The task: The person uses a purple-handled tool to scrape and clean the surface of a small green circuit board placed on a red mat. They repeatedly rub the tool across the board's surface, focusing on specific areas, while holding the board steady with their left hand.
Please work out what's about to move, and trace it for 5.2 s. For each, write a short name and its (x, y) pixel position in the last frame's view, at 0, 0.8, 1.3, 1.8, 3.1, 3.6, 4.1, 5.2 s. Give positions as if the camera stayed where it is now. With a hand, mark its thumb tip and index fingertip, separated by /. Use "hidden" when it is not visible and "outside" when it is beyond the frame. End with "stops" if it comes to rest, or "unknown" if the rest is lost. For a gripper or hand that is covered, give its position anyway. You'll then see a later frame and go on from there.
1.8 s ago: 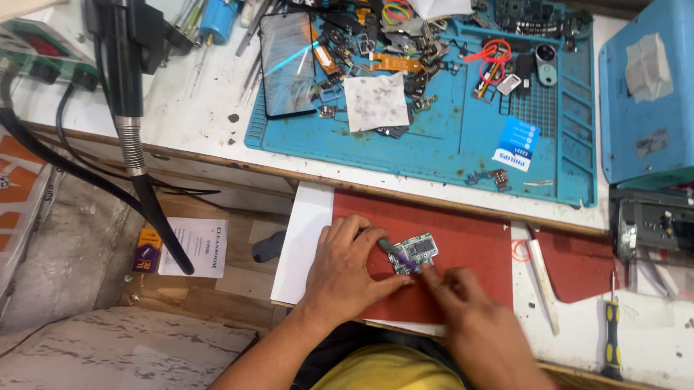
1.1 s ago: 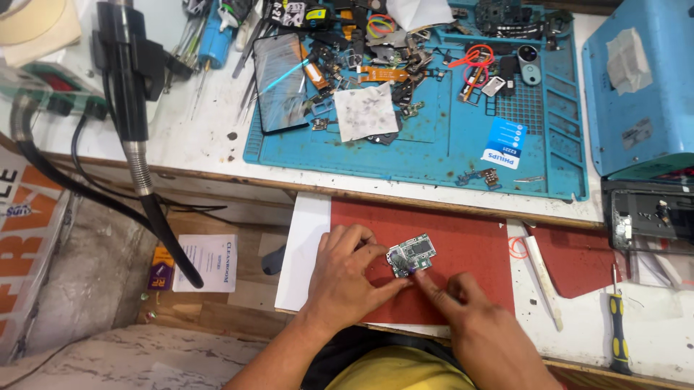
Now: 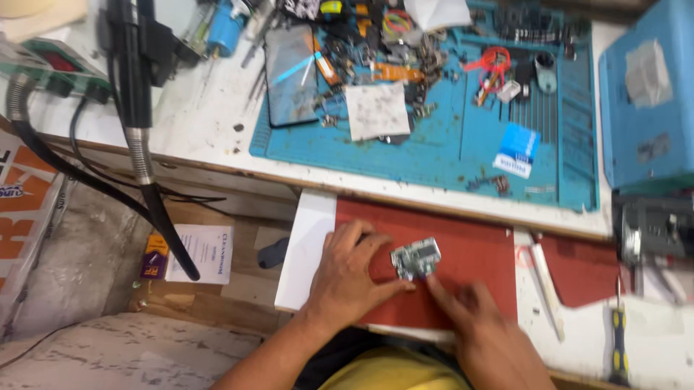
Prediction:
purple-handled toothbrush: (427, 278) (420, 281) (429, 268) (433, 253) (436, 258) (432, 267) (429, 271) (437, 252)
left hand: (408, 291)/(388, 240) (408, 287)/(389, 245) (408, 291)/(387, 257) (408, 287)/(388, 258) (409, 286)/(389, 257) (411, 287)/(391, 258) (410, 286)/(390, 257) (408, 286)/(387, 248)
right hand: (466, 328)/(429, 268) (467, 327)/(423, 272) (465, 316)/(430, 265) (467, 303)/(440, 252) (472, 307)/(438, 255) (470, 308)/(435, 261) (465, 311)/(429, 268) (470, 295)/(443, 248)

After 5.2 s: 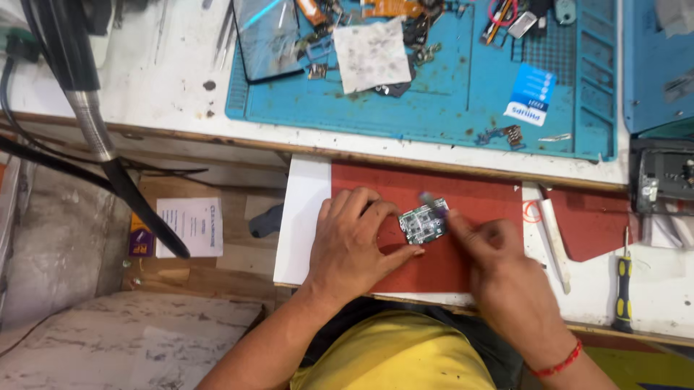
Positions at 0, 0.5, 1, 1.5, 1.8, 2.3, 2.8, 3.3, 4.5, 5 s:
purple-handled toothbrush: (446, 216) (447, 212) (418, 221) (432, 235) (439, 241) (455, 220) (445, 212) (445, 225) (434, 232) (419, 248)
small green circuit board: (424, 222) (424, 222) (429, 220) (426, 219) (429, 218) (428, 219) (427, 218) (429, 216) (431, 218) (437, 218)
left hand: (418, 255)/(393, 216) (418, 253)/(397, 220) (417, 250)/(400, 211) (417, 249)/(401, 214) (421, 247)/(402, 211) (420, 247)/(404, 214) (420, 247)/(399, 214) (420, 248)/(400, 211) (422, 249)/(400, 210) (428, 259)/(438, 260)
right hand: (482, 260)/(453, 212) (481, 262)/(456, 209) (461, 266)/(425, 216) (479, 284)/(435, 231) (482, 290)/(443, 230) (478, 266)/(460, 218) (480, 254)/(452, 208) (481, 280)/(452, 223) (479, 273)/(439, 226) (431, 288)/(445, 253)

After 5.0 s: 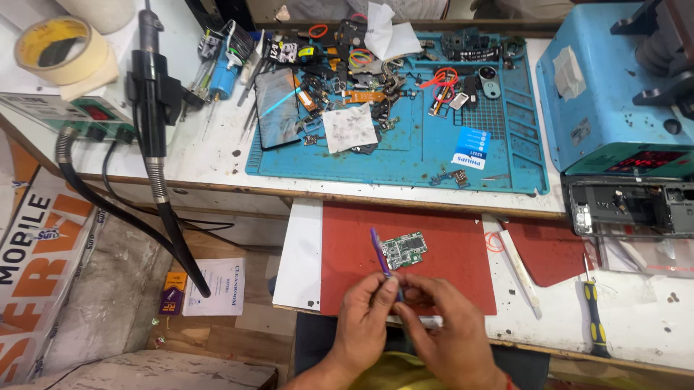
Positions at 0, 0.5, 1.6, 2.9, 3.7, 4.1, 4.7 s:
purple-handled toothbrush: (387, 273) (409, 293) (376, 274) (372, 275) (374, 278) (362, 269) (371, 283)
left hand: (394, 281)/(407, 285) (391, 311)/(405, 302) (366, 289)/(372, 283) (364, 292)/(367, 285) (363, 299)/(370, 285) (358, 287)/(358, 283) (361, 302)/(366, 291)
right hand: (399, 307)/(406, 274) (430, 287)/(421, 272) (418, 266)/(417, 234) (422, 258)/(401, 233) (421, 256)/(402, 235) (424, 259)/(400, 235) (421, 254)/(401, 232)

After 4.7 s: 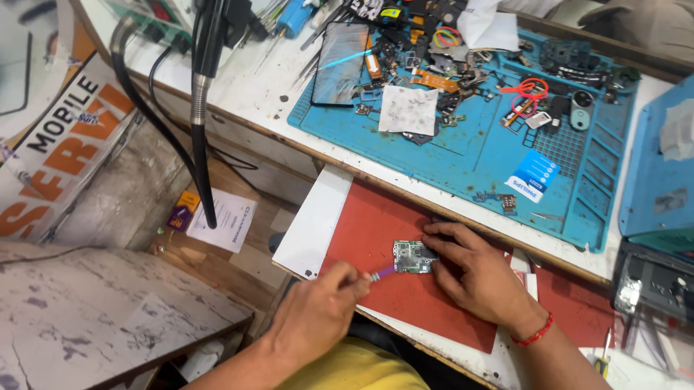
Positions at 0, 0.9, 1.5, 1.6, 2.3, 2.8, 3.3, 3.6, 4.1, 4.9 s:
purple-handled toothbrush: (375, 277) (391, 287) (368, 261) (373, 272) (370, 266) (376, 269) (375, 279) (363, 264) (366, 259) (373, 280)
left hand: (358, 291)/(367, 283) (376, 305)/(380, 295) (357, 276)/(359, 272) (358, 286)/(366, 277) (359, 282)/(355, 282) (360, 286)/(363, 282) (361, 288)/(368, 282) (349, 278)/(353, 271) (354, 273)/(358, 269) (349, 297)/(363, 285)
right hand: (436, 268)/(424, 238) (432, 277)/(424, 241) (433, 281)/(425, 247) (431, 281)/(422, 244) (429, 282)/(419, 246) (430, 281)/(420, 243) (428, 277)/(419, 243) (430, 280)/(421, 245) (419, 279)/(418, 242) (422, 276)/(427, 242)

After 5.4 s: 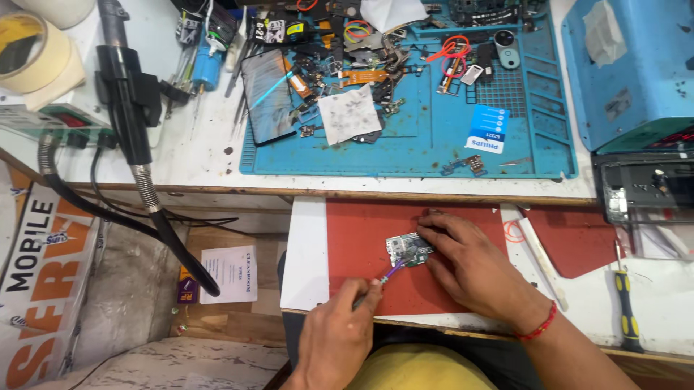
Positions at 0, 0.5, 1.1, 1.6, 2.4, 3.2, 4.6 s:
purple-handled toothbrush: (385, 278) (386, 280) (381, 265) (391, 261) (393, 278) (387, 282) (433, 251)
left hand: (370, 301)/(379, 282) (371, 301)/(382, 285) (368, 288)/(379, 272) (376, 281)/(386, 263) (371, 304)/(384, 277) (375, 285)/(379, 271) (415, 279)/(383, 252)
right hand: (432, 263)/(420, 229) (433, 251)/(422, 223) (434, 252)/(424, 229) (435, 248)/(427, 225) (433, 250)/(428, 224) (411, 319)/(395, 283) (471, 296)/(434, 235)

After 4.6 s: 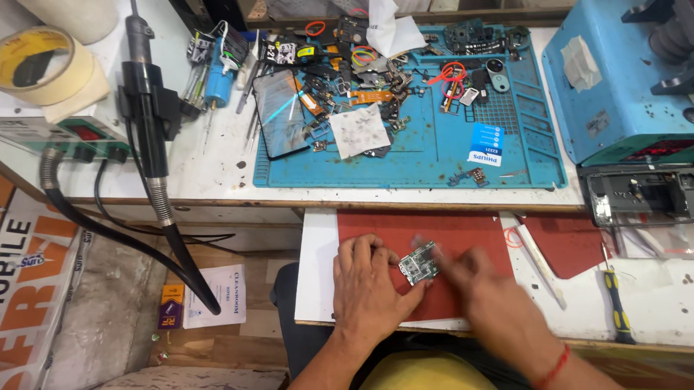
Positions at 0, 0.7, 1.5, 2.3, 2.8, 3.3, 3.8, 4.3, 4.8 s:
purple-handled toothbrush: (438, 258) (436, 270) (427, 277) (423, 271) (433, 266) (426, 247) (424, 263) (423, 248) (422, 245)
small green circuit board: (420, 263) (420, 261) (419, 259) (408, 256) (408, 252) (408, 262) (406, 256) stops
left hand: (424, 285)/(392, 261) (423, 284)/(391, 262) (415, 287)/(389, 245) (415, 285)/(390, 257) (407, 281)/(388, 254) (404, 287)/(387, 261) (404, 283)/(385, 259) stops
right hand: (476, 298)/(438, 243) (477, 312)/(437, 258) (473, 317)/(429, 269) (462, 302)/(419, 264) (473, 302)/(430, 259) (465, 281)/(431, 245) (463, 293)/(424, 255) (457, 275)/(424, 241) (459, 275)/(422, 240)

